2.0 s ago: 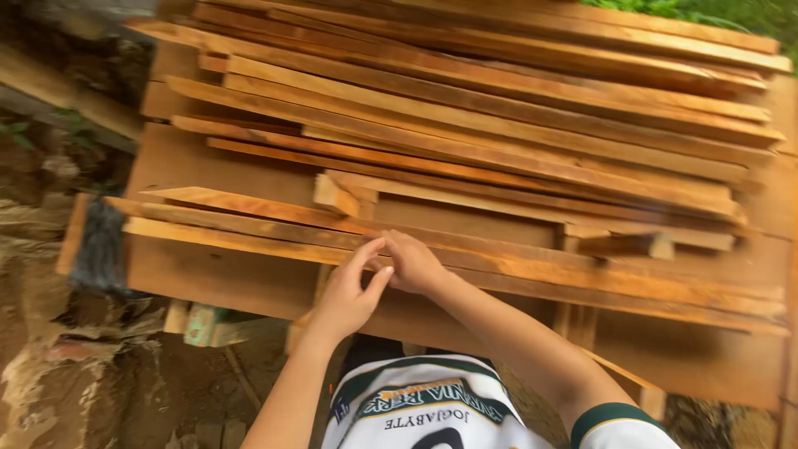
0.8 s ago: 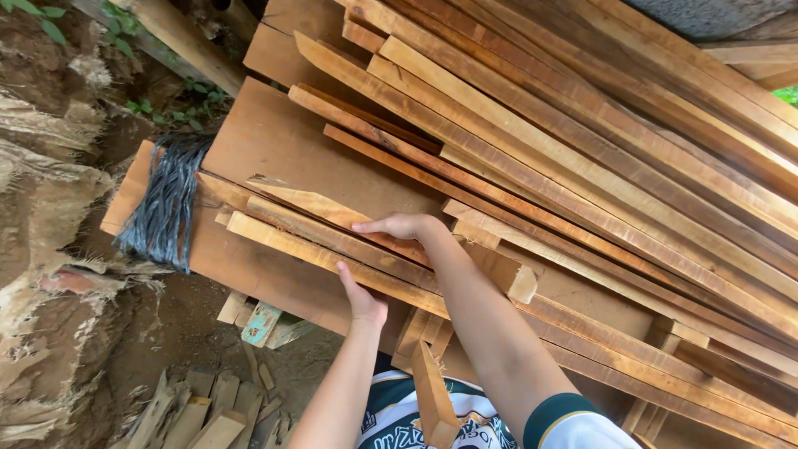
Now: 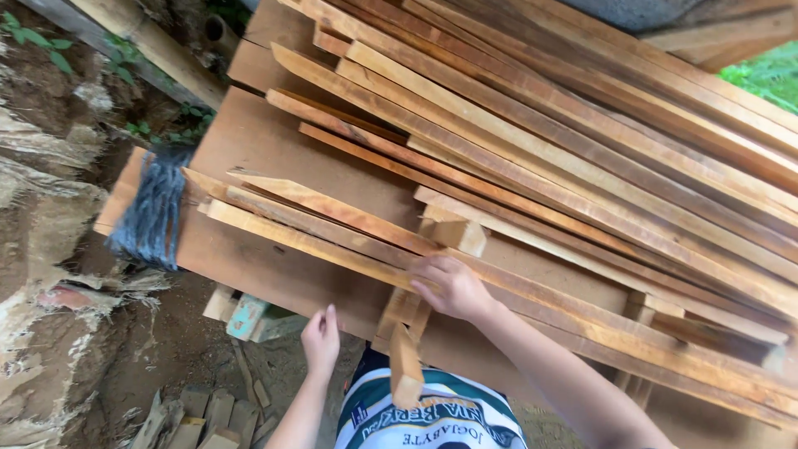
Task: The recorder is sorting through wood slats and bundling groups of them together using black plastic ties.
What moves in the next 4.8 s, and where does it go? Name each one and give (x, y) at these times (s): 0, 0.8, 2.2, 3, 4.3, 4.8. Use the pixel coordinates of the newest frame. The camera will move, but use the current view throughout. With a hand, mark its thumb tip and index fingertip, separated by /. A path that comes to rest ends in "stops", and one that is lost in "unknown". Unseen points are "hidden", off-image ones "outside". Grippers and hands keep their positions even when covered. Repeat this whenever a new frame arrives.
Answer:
bundle of wood slats: (496, 299) (534, 309) (544, 320) (515, 305) (515, 305) (500, 297)
left hand: (331, 311)/(338, 327) (505, 298)/(490, 294) (512, 336)/(544, 288) (491, 308)/(497, 270) (437, 300)/(426, 256) (389, 269)/(394, 268)
right hand: (415, 284)/(413, 273) (539, 312)/(533, 295) (558, 363)/(572, 298) (523, 335)/(540, 304) (503, 319)/(527, 297) (384, 295)/(390, 267)

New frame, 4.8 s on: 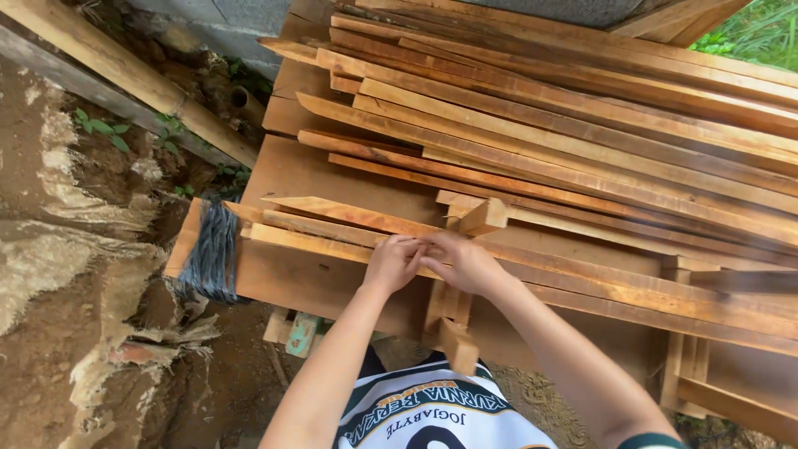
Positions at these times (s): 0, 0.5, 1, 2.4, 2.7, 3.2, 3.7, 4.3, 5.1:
black plastic tie: hidden hidden (211, 264) (226, 267) (233, 265) (244, 270) (395, 240) (427, 240) (434, 245)
left hand: (420, 251)/(424, 251) (313, 264)/(317, 249) (208, 268)/(213, 262) (228, 273)/(239, 271) (236, 269)/(238, 268) (237, 266)/(236, 266) (242, 253)/(225, 241) (354, 252)/(368, 240) (356, 247)/(369, 243)
right hand: (423, 263)/(423, 240) (328, 246)/(353, 216) (212, 262)/(221, 254) (224, 250)/(232, 257) (225, 262)/(233, 257) (220, 217)/(225, 225) (368, 174)/(370, 161) (381, 190)/(388, 189) (392, 211)/(396, 216)

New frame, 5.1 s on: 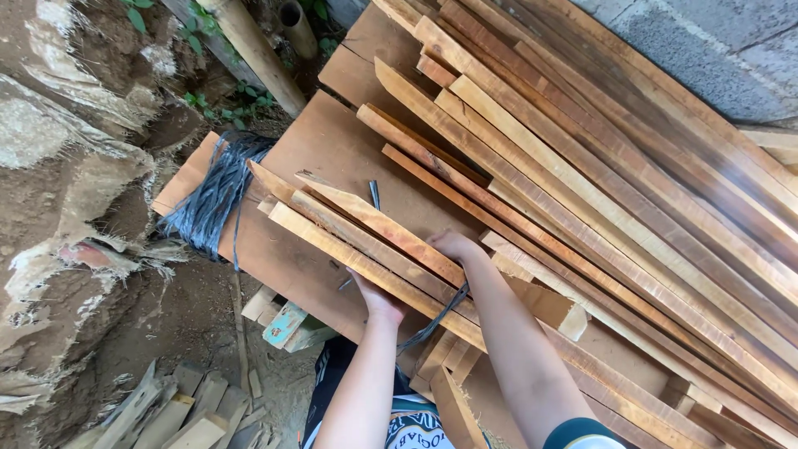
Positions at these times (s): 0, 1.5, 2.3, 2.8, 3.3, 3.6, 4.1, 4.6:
black plastic tie: (456, 299) (417, 365) (429, 368) (457, 287) (452, 288) (451, 274) (447, 269) (450, 277)
left hand: (372, 266)/(387, 267) (359, 326)/(380, 336) (367, 330)/(383, 351) (383, 346)/(389, 373) (448, 303)/(450, 313) (454, 279)/(461, 286) (462, 264)/(467, 283) (474, 244)/(477, 270)
right hand: (426, 245)/(426, 248) (469, 345)/(446, 319) (458, 362)/(456, 343) (459, 274)/(455, 287) (466, 249)/(454, 268) (452, 266)/(441, 259) (453, 291)/(454, 291) (428, 326)/(432, 332)

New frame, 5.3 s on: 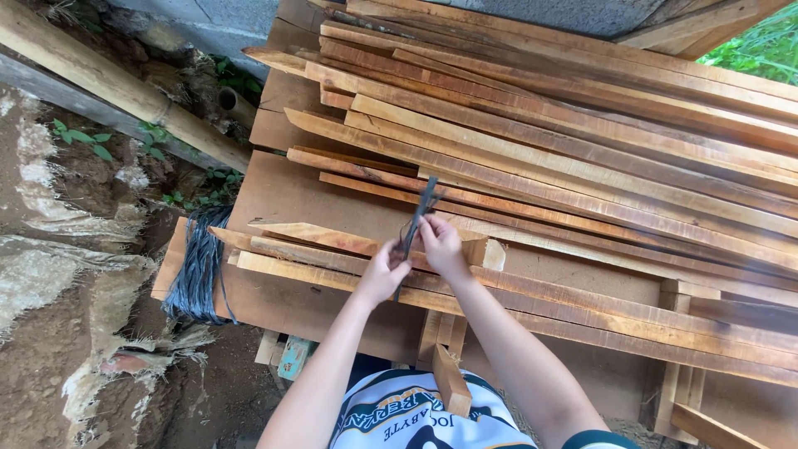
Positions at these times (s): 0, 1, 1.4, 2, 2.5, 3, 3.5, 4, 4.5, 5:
black plastic tie: (404, 249) (396, 256) (382, 240) (379, 233) (389, 270) (395, 267) stops
left hand: (416, 264)/(401, 239) (392, 243)/(404, 249) (396, 239)/(407, 242) (367, 247)/(380, 258) (414, 224)/(409, 232) (412, 240)/(402, 236) (402, 252)/(398, 248) (401, 254)/(400, 256) stops
right hand: (418, 220)/(408, 227) (397, 245)/(394, 244) (389, 229)/(381, 234) (400, 244)/(397, 247) (400, 252)/(394, 250) (407, 239)/(404, 251) (407, 235)/(403, 244) (408, 249)/(398, 247) (412, 254)/(406, 257) (412, 258)/(408, 256)

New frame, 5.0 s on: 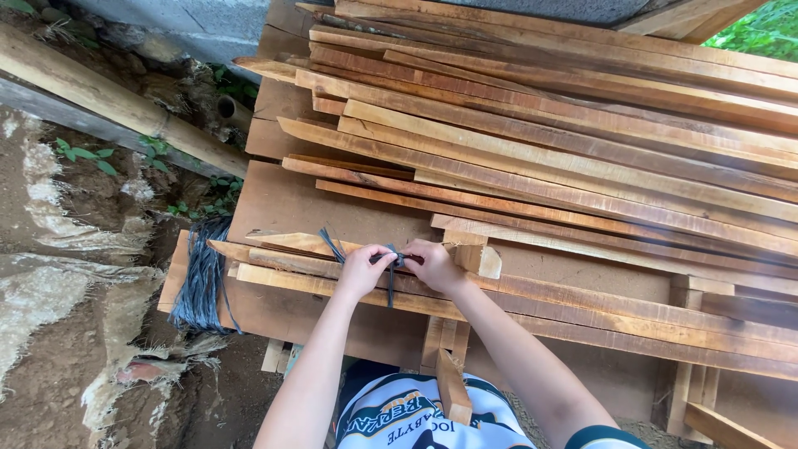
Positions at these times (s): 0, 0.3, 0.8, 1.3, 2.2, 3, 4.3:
black plastic tie: (391, 272) (394, 275) (400, 258) (402, 263) (397, 272) (394, 255) (393, 272)
left hand: (394, 259)/(393, 259) (398, 259)/(395, 268) (397, 268)/(397, 291) (396, 277)/(399, 299) (386, 239)/(404, 245) (408, 248)/(404, 256) (399, 250)/(402, 267)
right hand: (407, 263)/(402, 260) (408, 249)/(397, 252) (409, 215)/(402, 229) (399, 221)/(395, 235) (398, 248)/(400, 250) (402, 222)/(397, 236) (396, 255)/(392, 248)

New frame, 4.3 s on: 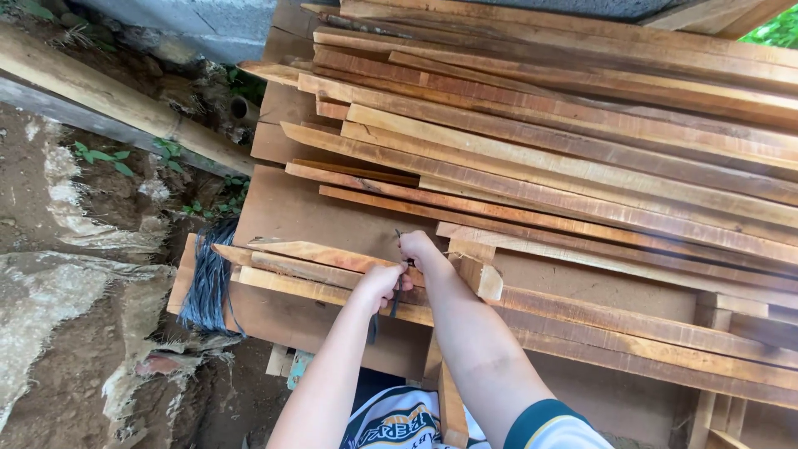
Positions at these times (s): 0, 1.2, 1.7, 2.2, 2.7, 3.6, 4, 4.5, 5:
black plastic tie: (399, 282) (402, 274) (405, 271) (404, 270) (397, 272) (400, 275) (395, 269) (401, 265) (402, 268)
left hand: (403, 263)/(406, 280) (407, 261)/(409, 277) (406, 263)/(408, 276) (406, 262)/(409, 277) (389, 268)/(400, 279) (347, 272)/(345, 277) (392, 213)/(387, 213) (390, 253)/(393, 253) (401, 256)/(399, 253)
right hand: (404, 262)/(399, 255) (407, 250)/(411, 251) (406, 253)/(409, 270) (404, 255)/(405, 254) (396, 245)/(398, 250) (399, 242)/(405, 242) (394, 251)/(396, 264) (397, 241)/(398, 257) (398, 240)/(399, 246)

